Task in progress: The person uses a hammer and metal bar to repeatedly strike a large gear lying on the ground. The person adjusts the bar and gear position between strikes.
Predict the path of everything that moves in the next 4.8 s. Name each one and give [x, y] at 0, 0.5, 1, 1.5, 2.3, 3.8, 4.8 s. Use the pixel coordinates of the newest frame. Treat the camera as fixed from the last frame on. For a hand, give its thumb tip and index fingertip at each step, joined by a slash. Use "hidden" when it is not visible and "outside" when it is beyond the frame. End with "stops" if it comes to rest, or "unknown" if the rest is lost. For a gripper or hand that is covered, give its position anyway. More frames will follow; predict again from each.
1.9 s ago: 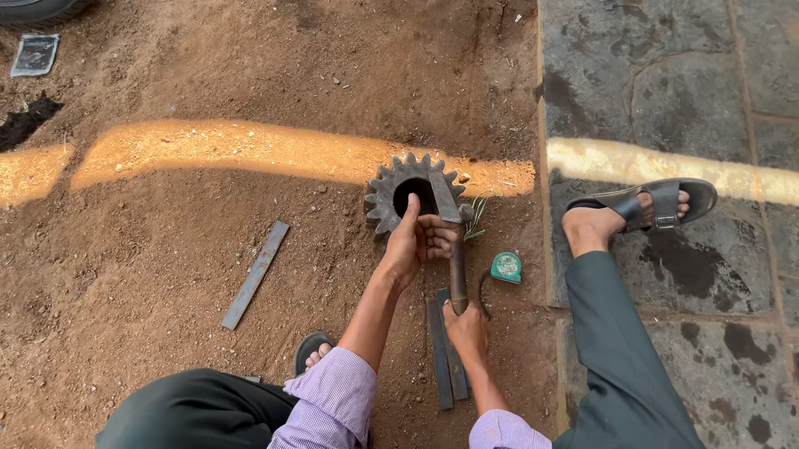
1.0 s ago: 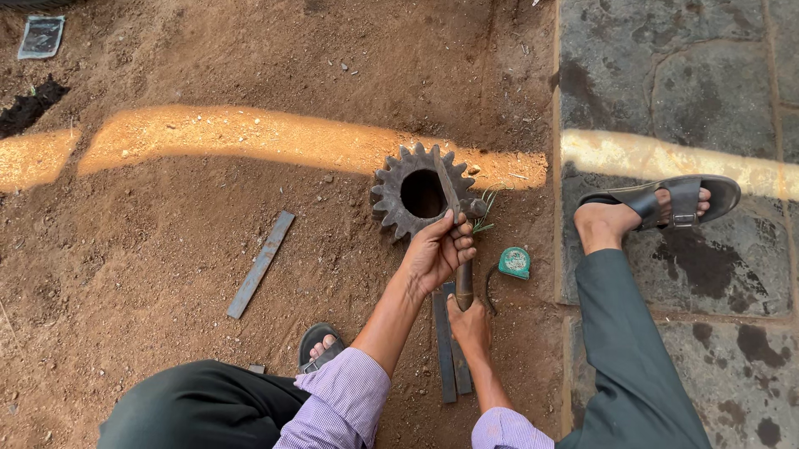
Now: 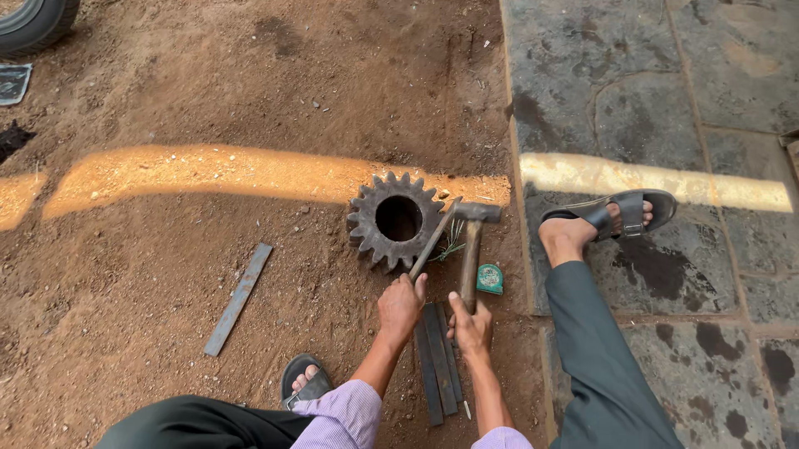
wooden-handled hammer: [471, 256] [533, 224] [630, 243] [443, 270] [496, 266] [440, 269] [430, 288]
flat steel bar: [433, 242] [431, 288] [399, 235] [411, 254] [402, 300] [402, 266] [407, 235]
left hand: [420, 271]/[409, 279] [413, 295]/[411, 303] [384, 266]/[391, 280] [392, 283]/[397, 301] [376, 341]/[378, 360] [406, 281]/[406, 283] [404, 239]/[418, 251]
right hand: [452, 294]/[454, 305] [485, 283]/[484, 291] [518, 291]/[517, 288] [438, 314]/[456, 315] [460, 326]/[471, 333] [432, 319]/[443, 319] [417, 324]/[429, 323]

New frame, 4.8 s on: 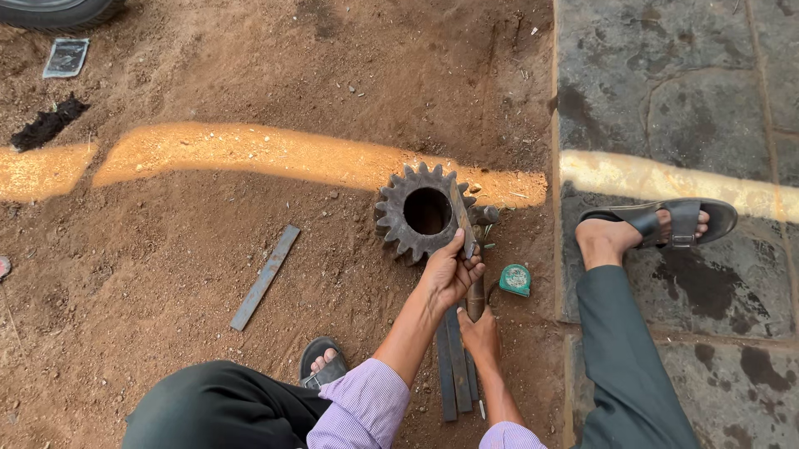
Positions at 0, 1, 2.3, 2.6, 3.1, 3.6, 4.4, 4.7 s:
wooden-handled hammer: [476, 277] [490, 264] [483, 274] [483, 279] [478, 290] [474, 292] [481, 257] [587, 239]
flat steel bar: [463, 222] [439, 247] [436, 273] [441, 258] [462, 225] [460, 231] [445, 232] [449, 223]
left hand: [460, 226]/[473, 240] [421, 274]/[416, 289] [413, 299]/[407, 312] [419, 286]/[421, 308] [458, 234]/[480, 249] [456, 239]/[476, 254] [450, 268]/[453, 284] [442, 254]/[446, 271]
right hand: [460, 311]/[471, 312] [465, 297]/[468, 306] [469, 332]/[473, 340] [469, 333]/[474, 338] [458, 328]/[462, 333] [455, 328]/[458, 332] [459, 307]/[469, 309] [504, 284]/[508, 290]

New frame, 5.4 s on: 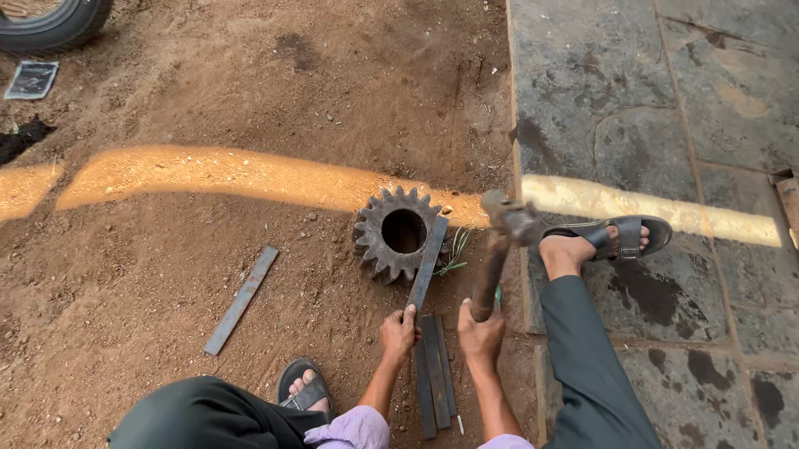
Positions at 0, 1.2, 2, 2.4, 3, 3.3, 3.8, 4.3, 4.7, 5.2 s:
wooden-handled hammer: [493, 264] [444, 303] [727, 295] [475, 277] [462, 304] [461, 304] [461, 305] [513, 240] [590, 275] [459, 286]
flat steel bar: [427, 267] [431, 236] [405, 250] [412, 261] [432, 232] [433, 235] [438, 235] [405, 249] stops
left hand: [413, 297]/[417, 317] [425, 258]/[416, 268] [372, 292]/[373, 294] [378, 299]/[378, 297] [404, 235]/[432, 252] [404, 239]/[433, 255] [429, 249]/[440, 259] [381, 285]/[379, 289] [375, 293]/[379, 292] [403, 298]/[397, 296]
right hand: [465, 303]/[470, 309] [433, 336]/[438, 342] [641, 251]/[640, 250] [458, 327]/[468, 333] [450, 337]/[454, 346] [449, 340]/[452, 348] [449, 340]/[452, 349] [482, 291]/[480, 304] [486, 261]/[490, 261] [453, 333]/[460, 341]

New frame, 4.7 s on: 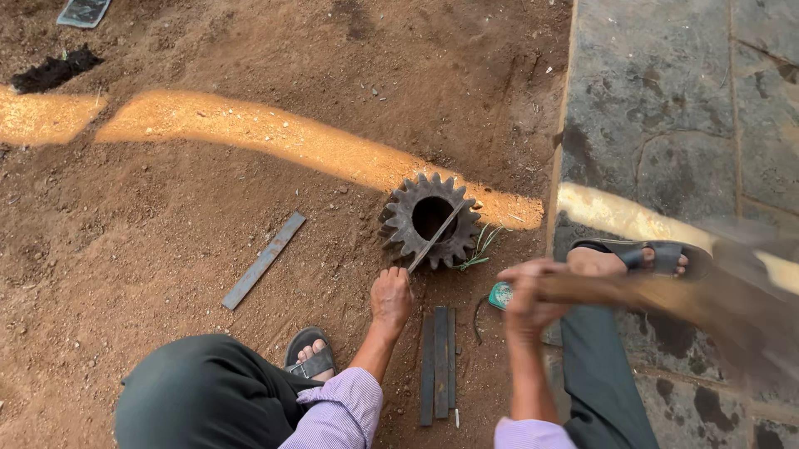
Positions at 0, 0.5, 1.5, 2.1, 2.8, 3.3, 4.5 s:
wooden-handled hammer: [643, 297] [481, 284] [469, 287] [471, 292] [471, 299] [485, 268] [495, 272]
flat steel bar: [434, 238] [441, 243] [468, 223] [464, 218] [469, 224] [451, 241] [447, 286]
left hand: [399, 276]/[403, 276] [427, 286]/[420, 284] [443, 232]/[471, 245] [459, 237]/[477, 241] [467, 239]/[475, 250] [440, 265]/[444, 284] [442, 319]/[424, 339]
right hand: [532, 265]/[534, 265] [468, 329]/[473, 338] [453, 326]/[455, 336] [452, 326]/[455, 335] [451, 327]/[453, 335] [468, 304]/[470, 316] [482, 312]/[476, 331]

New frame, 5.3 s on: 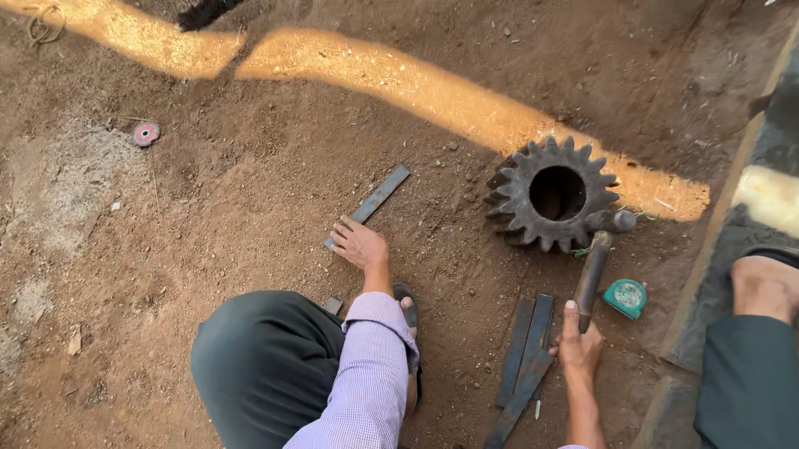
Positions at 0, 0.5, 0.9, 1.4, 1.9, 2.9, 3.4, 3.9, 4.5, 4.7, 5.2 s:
wooden-handled hammer: [594, 268] [588, 242] [596, 226] [588, 266] [581, 268] [579, 270] [577, 268] [596, 293] [639, 287] [717, 283] [651, 315]
flat steel bar: [368, 207] [386, 182] [521, 152] [526, 204] [555, 213] [521, 230] [587, 183] [551, 229] [551, 214] [558, 213] [569, 215]
left hand: [373, 229]/[338, 210] [382, 192]/[389, 200] [511, 173]/[502, 180] [509, 241]/[498, 247] [538, 247]/[543, 264] [524, 259]/[522, 286] [585, 235]/[577, 218] [557, 237]/[567, 219] [556, 225]/[559, 216] stops
right hand: [572, 304]/[565, 329] [558, 264]/[553, 283] [530, 248]/[527, 274] [567, 304]/[558, 322] [556, 303]/[541, 322] [554, 303]/[541, 325] [552, 302]/[542, 315] [569, 316]/[568, 308] [591, 324]/[596, 308] [639, 328]/[639, 322] [616, 387]/[632, 389]

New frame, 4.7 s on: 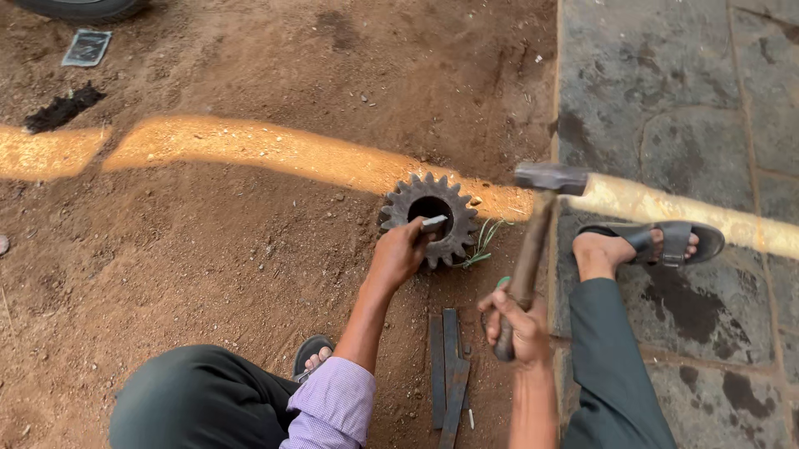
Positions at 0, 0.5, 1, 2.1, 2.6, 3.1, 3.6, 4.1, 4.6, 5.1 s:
wooden-handled hammer: [533, 247] [500, 282] [495, 269] [457, 243] [466, 255] [464, 285] [455, 282] [455, 282] [455, 281] [470, 254]
flat steel bar: [429, 227] [434, 226] [438, 221] [408, 298] [409, 301] [410, 298] [363, 231] [356, 251] [394, 295] [411, 292]
left hand: [431, 235]/[428, 233] [429, 232]/[428, 229] [435, 228]/[434, 227] [411, 290]/[410, 308] [412, 292]/[410, 309] [403, 277]/[418, 298] [325, 221]/[367, 237] [318, 229]/[346, 244] [385, 290]/[404, 292] [403, 297]/[401, 319]
right hand: [498, 295]/[499, 292] [492, 345]/[504, 343] [489, 342]/[500, 340] [449, 312]/[462, 308] [457, 317]/[465, 315] [452, 322]/[453, 326] [437, 338]/[445, 320] [434, 331]/[444, 321] [435, 326]/[442, 319] [466, 303]/[464, 310]

